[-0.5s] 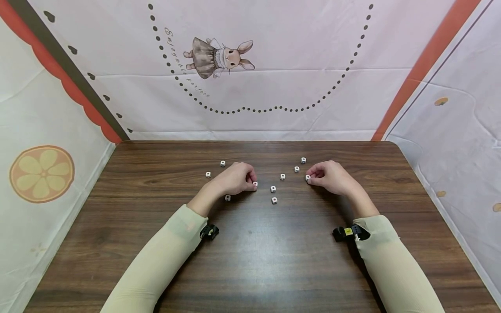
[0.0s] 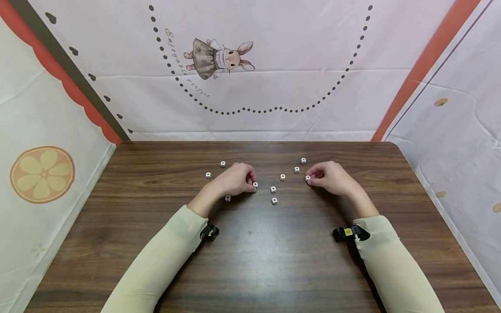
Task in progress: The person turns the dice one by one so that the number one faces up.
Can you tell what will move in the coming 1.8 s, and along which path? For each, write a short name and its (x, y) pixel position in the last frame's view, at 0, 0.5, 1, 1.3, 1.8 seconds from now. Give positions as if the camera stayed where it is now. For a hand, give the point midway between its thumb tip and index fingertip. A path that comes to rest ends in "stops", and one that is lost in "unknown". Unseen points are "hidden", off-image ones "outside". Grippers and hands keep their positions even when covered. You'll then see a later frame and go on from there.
left hand: (252, 187) (252, 186) (251, 179) (247, 171) unknown

